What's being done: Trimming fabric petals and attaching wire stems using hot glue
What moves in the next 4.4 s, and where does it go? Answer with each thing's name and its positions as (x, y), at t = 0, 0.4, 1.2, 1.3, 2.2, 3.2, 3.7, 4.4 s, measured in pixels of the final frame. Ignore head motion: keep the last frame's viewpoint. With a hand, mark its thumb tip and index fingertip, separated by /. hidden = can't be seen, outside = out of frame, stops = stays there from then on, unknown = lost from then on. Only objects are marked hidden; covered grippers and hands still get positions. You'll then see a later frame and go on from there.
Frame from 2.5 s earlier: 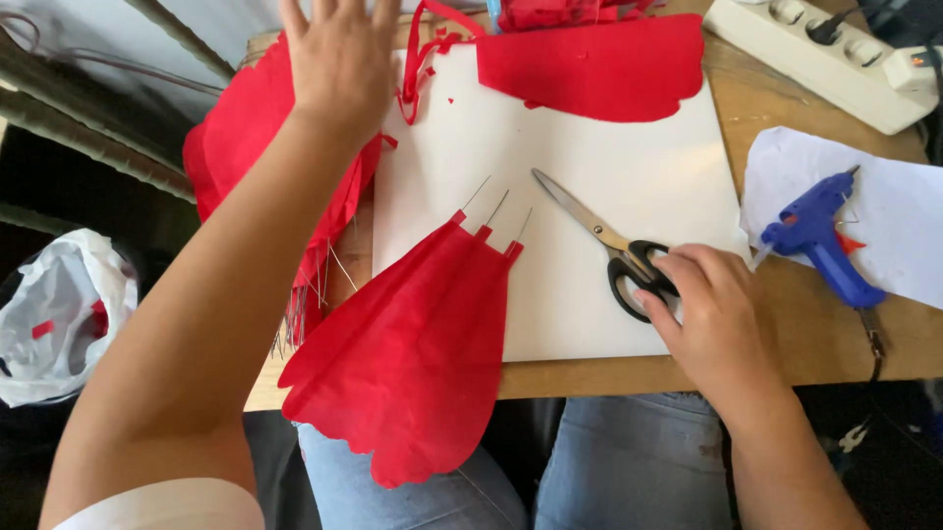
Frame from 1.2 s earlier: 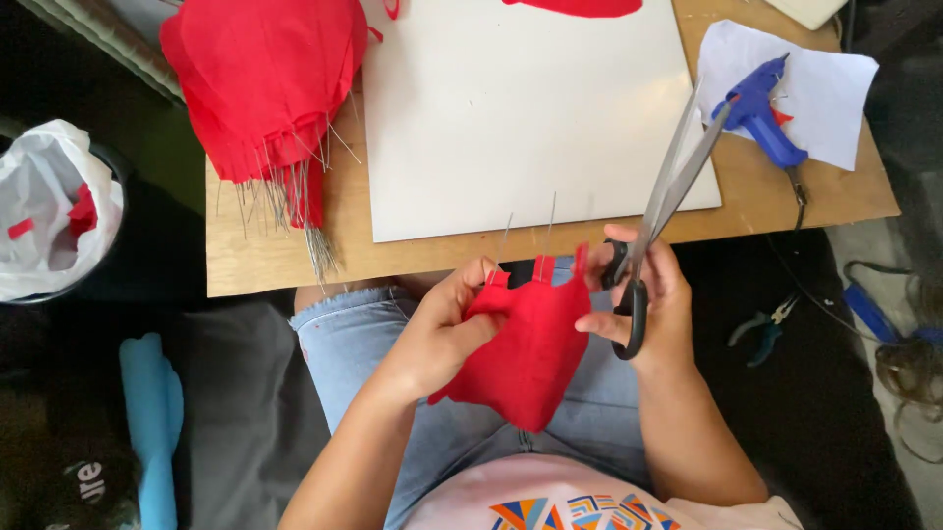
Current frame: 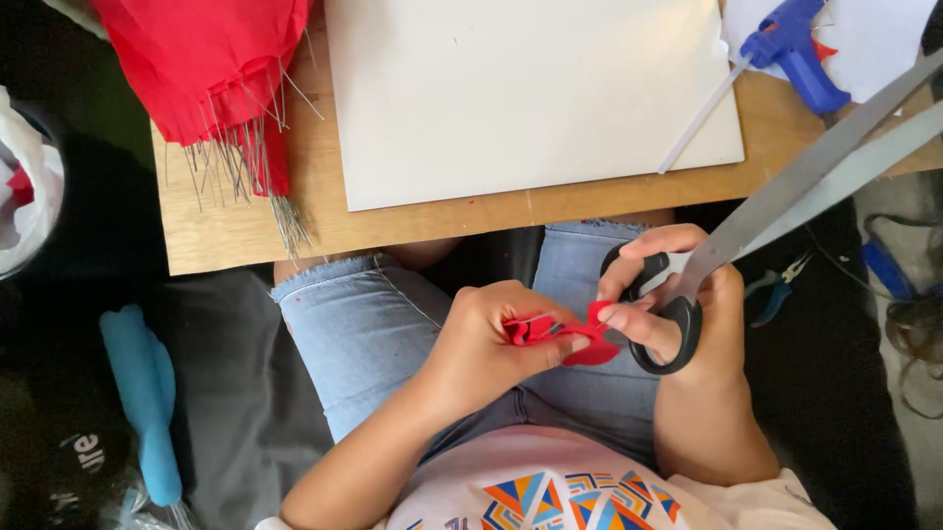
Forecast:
black-handled scissors: (701, 265) (668, 240) (626, 345) (627, 340) (633, 335) (656, 350) (642, 369) (638, 371)
red fabric petal with three wires: (567, 339) (584, 370) (560, 346) (558, 344) (545, 326) (557, 342) (559, 340) (563, 324)
left hand: (581, 346)/(580, 329) (602, 353)/(606, 306) (557, 303)/(554, 299) (554, 298)/(544, 298) (549, 292)/(539, 296) (548, 296)/(539, 293) (557, 305)/(546, 299) (558, 296)/(538, 297)
right hand: (603, 309)/(633, 252) (585, 314)/(598, 255) (614, 360)/(623, 329) (629, 345)/(629, 323) (632, 339)/(636, 324) (649, 401)/(638, 366) (643, 420)/(628, 401) (629, 419)/(619, 394)

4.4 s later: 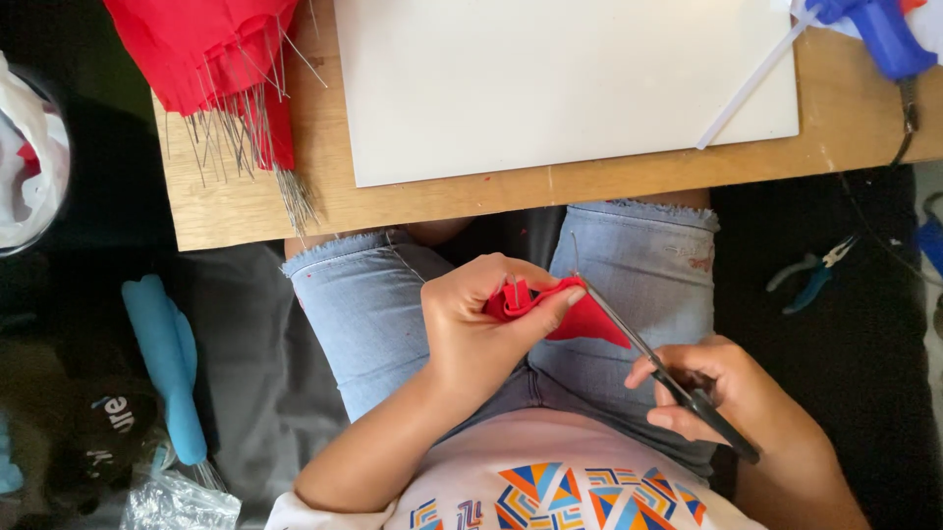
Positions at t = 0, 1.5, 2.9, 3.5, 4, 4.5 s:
black-handled scissors: (659, 368) (680, 358) (757, 402) (767, 395) (741, 381) (729, 374)
red fabric petal with three wires: (579, 319) (565, 333) (578, 376) (582, 373) (578, 362) (592, 335)
left hand: (575, 293)/(553, 294) (566, 322)/(532, 198) (602, 355)/(602, 347) (601, 347)/(596, 335) (601, 332)/(595, 320) (610, 308)/(603, 298)
right hand: (645, 418)/(636, 391) (710, 444)/(659, 384) (829, 470)/(734, 442) (782, 470)/(746, 414) (795, 468)/(724, 410) (768, 465)/(706, 402)

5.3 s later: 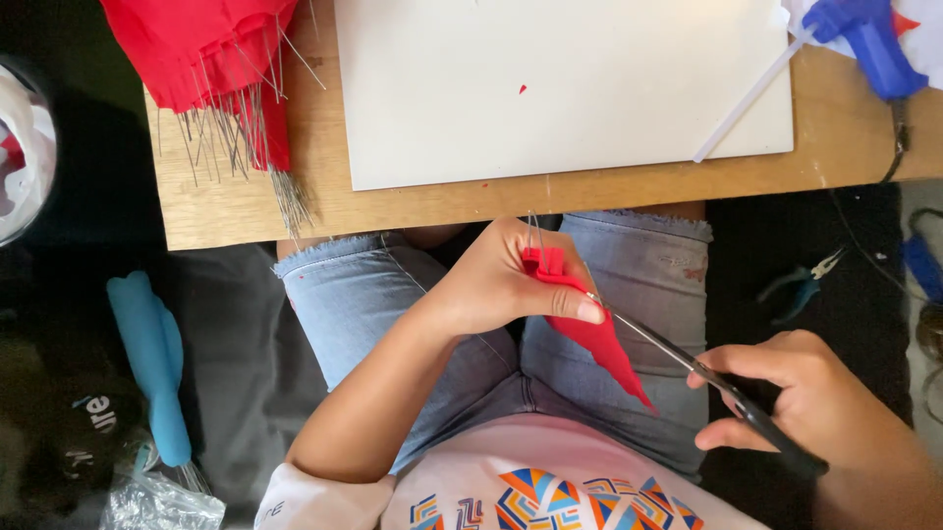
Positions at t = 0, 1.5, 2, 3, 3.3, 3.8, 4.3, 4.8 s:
black-handled scissors: (706, 374) (696, 282) (757, 273) (775, 266) (757, 255) (754, 259) stops
red fabric petal with three wires: (589, 333) (521, 332) (510, 346) (489, 354) (479, 346) (471, 343) (473, 339) (464, 337)
left hand: (597, 315)/(587, 305) (583, 226)/(597, 177) (601, 240)/(617, 197) (614, 242)/(631, 209) (598, 228)/(623, 193) (600, 243)/(623, 209) stops
right hand: (696, 447)/(695, 385) (656, 303)/(716, 264) (742, 272)/(796, 258) (769, 276)/(851, 333) (774, 253)/(798, 265) (751, 259)/(793, 268) (752, 257)/(792, 266) (740, 257)/(784, 269)

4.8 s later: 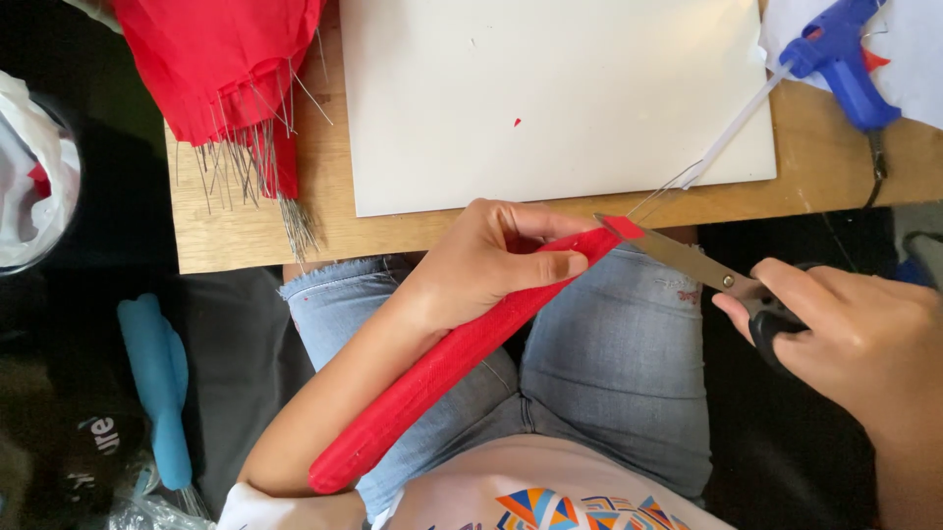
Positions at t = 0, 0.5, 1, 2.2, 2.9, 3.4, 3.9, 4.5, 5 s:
black-handled scissors: (731, 281) (734, 287) (705, 297) (710, 281) (706, 281) (685, 276) (648, 326) (664, 360) (669, 360)
red fabric petal with three wires: (457, 356) (485, 345) (511, 355) (505, 357) (574, 337) (548, 375) (560, 346) (562, 350) (565, 336)
left hand: (580, 264)/(605, 234) (580, 251)/(599, 210) (585, 256)/(605, 206) (588, 254)/(601, 210) (586, 246)/(567, 215) (555, 329)/(515, 161) (557, 289)/(562, 276) (575, 292)/(572, 288) (577, 290)/(572, 290)
right hand: (725, 280)/(767, 292) (706, 315)/(746, 289) (681, 312)/(724, 287) (687, 289)/(730, 269) (584, 336)/(643, 270) (599, 351)/(621, 303) (621, 373)/(620, 317) (647, 399)/(634, 360) (651, 399)/(651, 376)

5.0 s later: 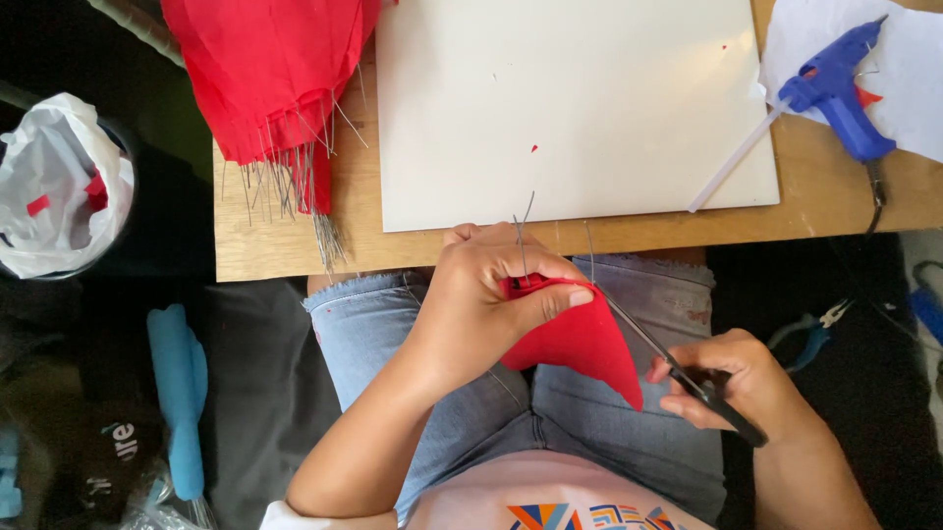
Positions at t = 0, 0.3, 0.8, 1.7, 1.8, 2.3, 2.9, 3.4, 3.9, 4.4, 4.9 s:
black-handled scissors: (676, 370) (688, 363) (685, 378) (699, 382) (695, 384) (689, 377) (681, 377) (773, 300) (755, 315) (667, 391) (685, 440)
red fabric petal with three wires: (578, 334) (582, 335) (584, 334) (595, 338) (596, 341) (597, 340) (592, 341) (566, 383) (579, 372) (579, 387) (579, 403)
left hand: (589, 292)/(584, 292) (593, 292)/(587, 296) (600, 296)/(592, 296) (599, 302)/(594, 302) (599, 300)/(594, 304) (603, 292)/(598, 296) (594, 285)/(593, 281) (632, 341)/(617, 329) (598, 337)/(541, 185) (564, 339)/(564, 299) (570, 365)/(586, 342)
right hand: (660, 407)/(659, 386) (671, 403)/(664, 379) (672, 418)/(662, 396) (689, 427)/(676, 400) (684, 426)/(675, 399) (670, 415)/(671, 397) (669, 421)/(658, 396) (704, 360)/(719, 292) (650, 337)/(700, 301) (663, 434)/(639, 420) (700, 491)/(658, 459)

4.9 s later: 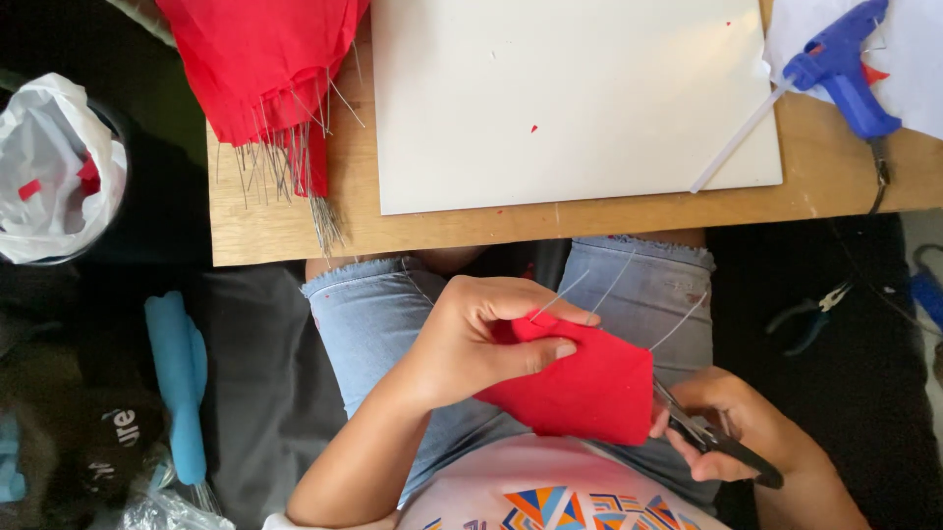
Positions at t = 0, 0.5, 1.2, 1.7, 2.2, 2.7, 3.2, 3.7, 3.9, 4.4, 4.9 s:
black-handled scissors: (685, 420) (712, 435) (733, 456) (730, 450) (718, 441) (714, 403) (719, 378) (747, 288) (754, 271) (689, 235) (758, 310)
red fabric petal with three wires: (581, 383) (596, 390) (609, 412) (615, 416) (614, 407) (615, 388) (594, 389) (618, 403) (610, 394) (577, 369) (583, 370)
left hand: (572, 345)/(587, 322) (585, 368)/(603, 332) (611, 411)/(633, 394) (612, 411)/(636, 390) (609, 398)/(629, 376) (611, 368)/(613, 368) (607, 377)/(612, 241) (627, 391)/(604, 378) (621, 380)/(594, 213) (596, 339)/(587, 330) (586, 320)/(582, 326)
right hand: (700, 470)/(659, 440) (771, 497)/(689, 470) (781, 504)/(720, 496) (773, 497)/(699, 481) (791, 483)/(691, 481) (825, 463)/(687, 450) (792, 458)/(688, 414) (656, 375)/(667, 314) (654, 344)/(678, 286) (656, 285)/(668, 249) (657, 357)/(694, 310)

